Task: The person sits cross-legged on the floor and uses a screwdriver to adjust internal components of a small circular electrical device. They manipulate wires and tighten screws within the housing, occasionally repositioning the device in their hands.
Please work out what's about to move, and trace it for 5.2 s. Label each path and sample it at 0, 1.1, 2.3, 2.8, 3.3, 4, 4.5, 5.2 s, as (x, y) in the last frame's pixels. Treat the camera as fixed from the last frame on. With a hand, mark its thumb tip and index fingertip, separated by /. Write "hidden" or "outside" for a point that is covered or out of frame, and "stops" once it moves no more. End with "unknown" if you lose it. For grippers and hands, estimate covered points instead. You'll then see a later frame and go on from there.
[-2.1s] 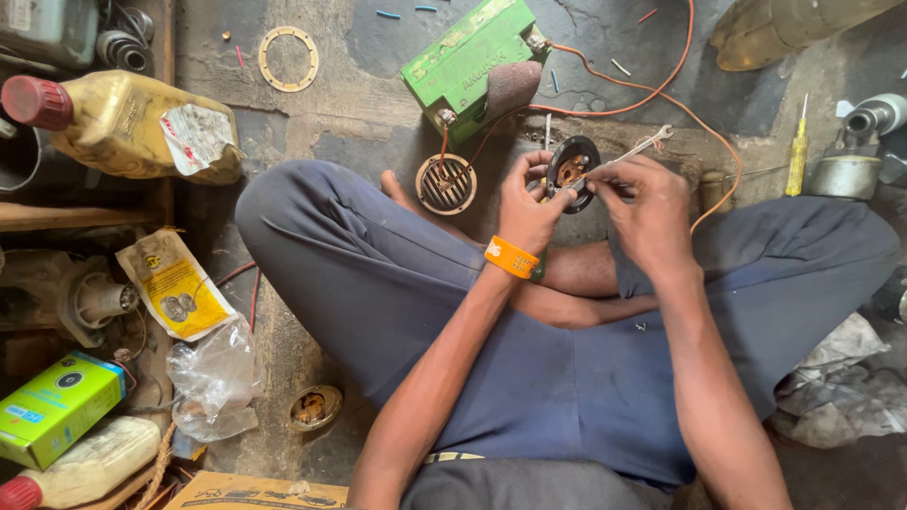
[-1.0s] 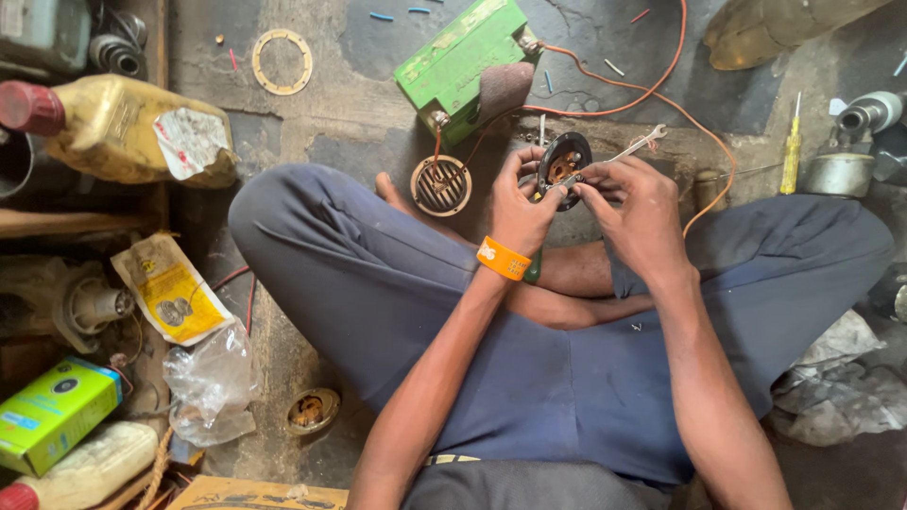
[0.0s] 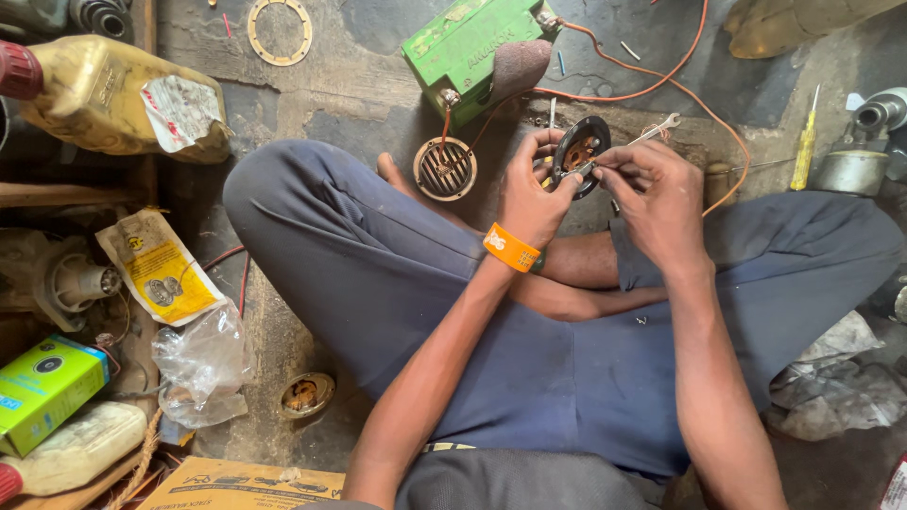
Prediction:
black round horn housing: (580, 156) (576, 159) (577, 157) (577, 158) (576, 159) (578, 158) (576, 159) (559, 162)
left hand: (579, 177)/(565, 140) (577, 178)/(561, 142) (578, 179)/(561, 143) (577, 178)/(563, 142) (577, 178)/(564, 143) (577, 177)/(562, 143) (575, 178)/(562, 143) (554, 178)/(553, 142)

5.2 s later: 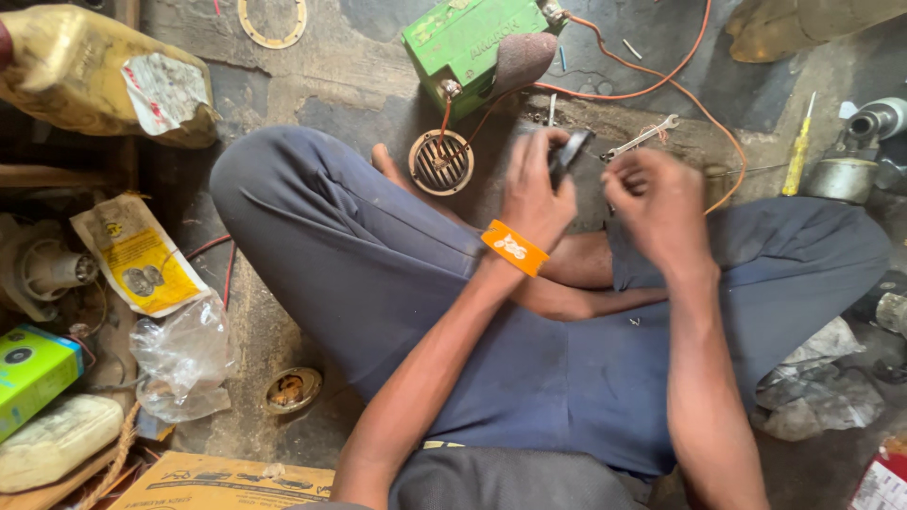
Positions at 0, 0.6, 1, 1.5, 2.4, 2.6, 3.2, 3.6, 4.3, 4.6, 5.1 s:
black round horn housing: (567, 156) (536, 145) (547, 146) (564, 151) (566, 151) (566, 152) (565, 151) (567, 149) (572, 149) (569, 150) (560, 140)
left hand: (561, 172)/(562, 134) (530, 164)/(526, 125) (544, 160)/(530, 130) (560, 168)/(545, 133) (564, 166)/(550, 135) (563, 165)/(551, 132) (563, 162)/(548, 129) (564, 161)/(548, 131) (569, 160)/(555, 131) (567, 159)/(553, 130) (556, 148)/(544, 124)
right hand: (607, 177)/(612, 167) (613, 167)/(610, 147) (617, 158)/(617, 150) (585, 168)/(588, 153) (585, 169)/(591, 150) (585, 172)/(586, 154) (590, 168)/(591, 153) (592, 169)/(596, 149) (594, 167)/(599, 155) (595, 167)/(594, 151) (607, 154)/(609, 130)

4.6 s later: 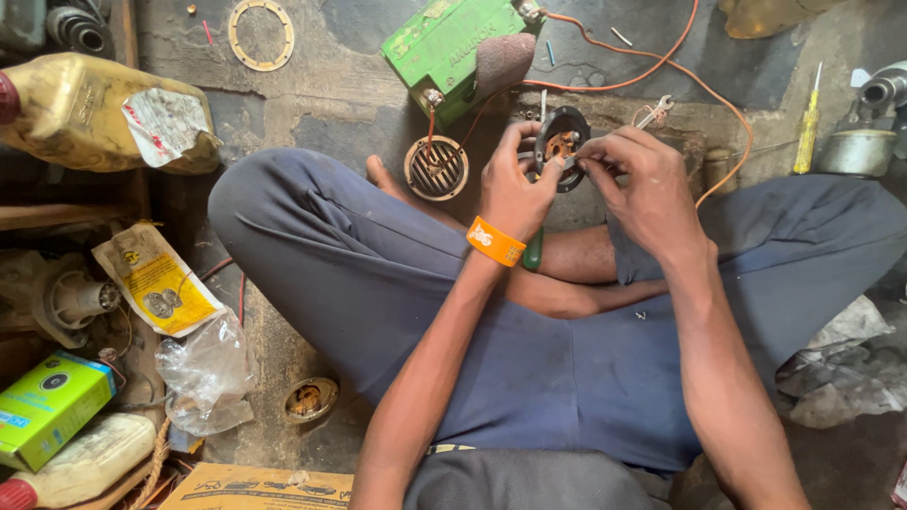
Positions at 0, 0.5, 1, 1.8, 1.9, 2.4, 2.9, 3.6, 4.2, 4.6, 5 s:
black round horn housing: (561, 147) (551, 138) (555, 139) (578, 156) (566, 139) (549, 150) (532, 148) (539, 157) (547, 154) (557, 175) (563, 181)
small silver wrench: (651, 118) (651, 118) (651, 118) (651, 118) (651, 118) (644, 125) (646, 122) (682, 123) (669, 169) (609, 172) (604, 178)
left hand: (559, 157)/(543, 129) (547, 147)/(534, 123) (549, 147)/(532, 121) (582, 177)/(574, 133) (563, 155)/(549, 122) (548, 148)/(548, 122) (527, 146)/(532, 124) (529, 134)/(539, 127) (547, 151)/(539, 132) (568, 182)/(568, 135) (582, 196)/(563, 135)
right hand: (586, 165)/(583, 149) (596, 152)/(596, 127) (583, 157)/(581, 143) (589, 144)/(591, 130) (593, 141)/(584, 137) (632, 133)/(673, 89) (644, 147)/(702, 68) (701, 136)/(718, 84) (683, 182)/(657, 194) (619, 181)/(607, 181) (602, 191)/(591, 159)

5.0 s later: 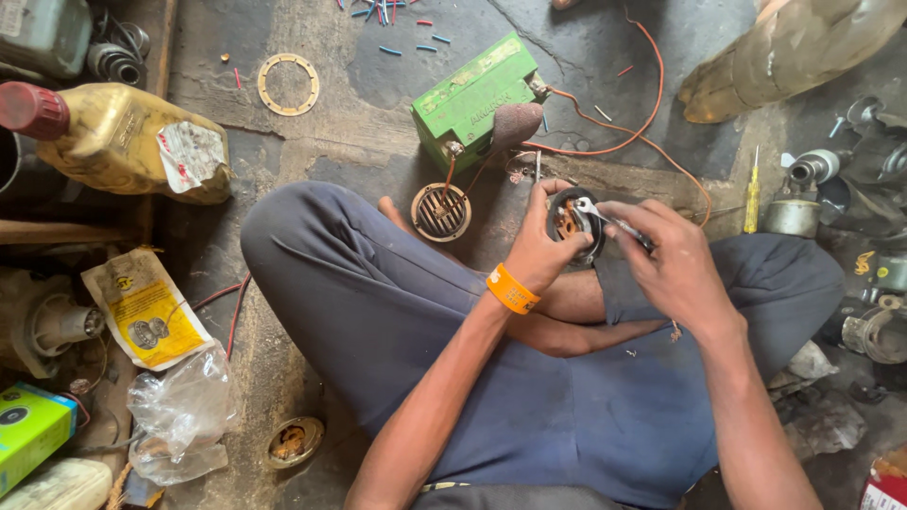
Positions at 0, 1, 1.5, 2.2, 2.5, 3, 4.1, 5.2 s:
black round horn housing: (575, 225) (601, 231) (592, 242) (593, 250) (594, 254) (598, 260) (603, 248) (600, 247)
small silver wrench: (614, 221) (640, 230) (670, 240) (629, 236) (632, 236) (632, 240) (645, 233) (636, 235)
left hand: (592, 238)/(574, 186) (594, 245)/(619, 198) (596, 249)/(611, 213) (600, 258)/(611, 225) (599, 256)/(612, 226) (602, 261)/(619, 232) (591, 246)/(620, 223) (607, 234)/(613, 216)
right hand: (616, 230)/(607, 203) (652, 230)/(629, 230) (663, 245)/(655, 228) (650, 247)/(636, 228) (654, 246)/(645, 226) (642, 247)/(640, 231) (659, 246)/(648, 225) (635, 237)/(627, 229)

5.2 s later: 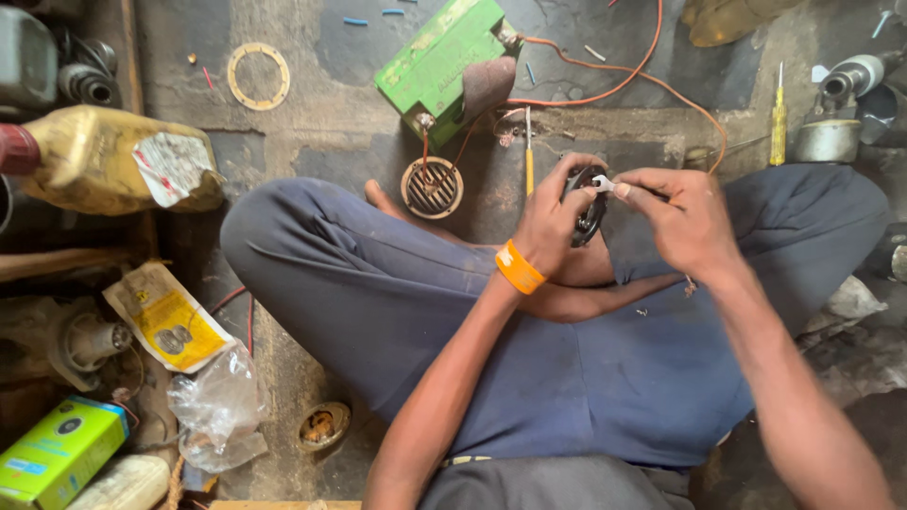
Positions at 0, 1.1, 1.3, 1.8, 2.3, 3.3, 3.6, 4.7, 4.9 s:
small silver wrench: (624, 188) (612, 181) (607, 179) (605, 184) (610, 186) (611, 200) (602, 201) (606, 206) (619, 200)
left hand: (590, 192)/(598, 170) (563, 160)/(599, 167) (564, 158)/(600, 168) (562, 158)/(601, 186) (561, 158)/(593, 166) (567, 153)/(604, 185) (565, 154)/(599, 202) (565, 151)/(576, 217) (567, 158)/(600, 187)
right hand: (623, 191)/(615, 182) (641, 199)/(619, 178) (635, 196)/(615, 176) (632, 197)/(612, 179) (611, 190)/(605, 187) (628, 210)/(619, 194) (623, 209)/(611, 195) (626, 210)/(614, 196) (621, 201)/(617, 189)

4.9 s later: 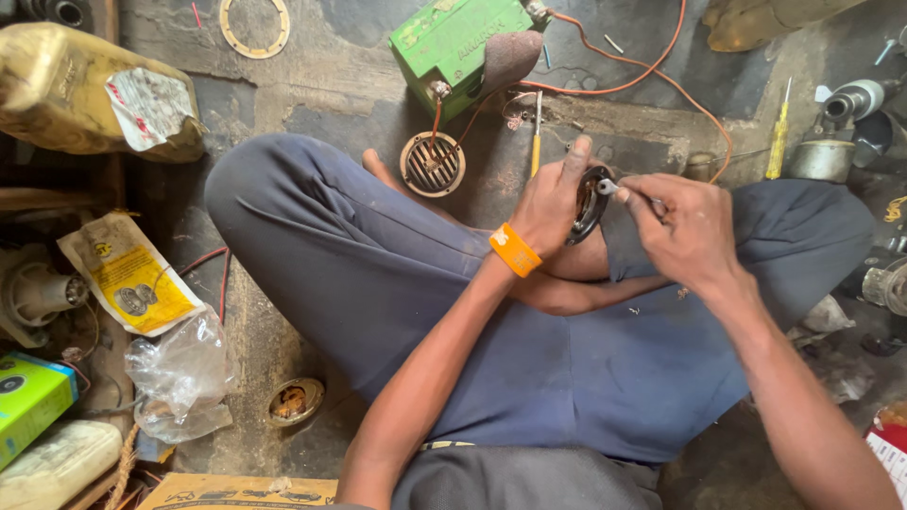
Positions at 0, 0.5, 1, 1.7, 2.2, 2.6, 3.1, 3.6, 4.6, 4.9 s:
black round horn housing: (590, 204) (579, 192) (570, 180) (580, 203) (579, 208) (584, 207) (584, 196) (584, 186) (584, 214) (584, 214)
small silver wrench: (624, 193) (635, 199) (649, 207) (613, 194) (615, 195) (613, 198) (627, 201) (645, 206) (611, 199) (610, 200)
left hand: (580, 143)/(604, 178) (641, 207)/(663, 160) (538, 119)/(582, 145) (563, 130)/(590, 184) (568, 134)/(570, 201) (583, 139)/(577, 196) (655, 207)/(681, 164) (559, 118)/(601, 150) (577, 138)/(573, 206) (578, 137)/(574, 207)
right hand: (626, 194)/(623, 182) (643, 213)/(639, 221) (655, 221)/(634, 219) (627, 202)/(620, 186) (621, 204)/(615, 187) (615, 200)/(615, 189) (661, 210)/(665, 218) (654, 219)/(643, 205) (620, 207)/(618, 193) (619, 209)/(618, 194)

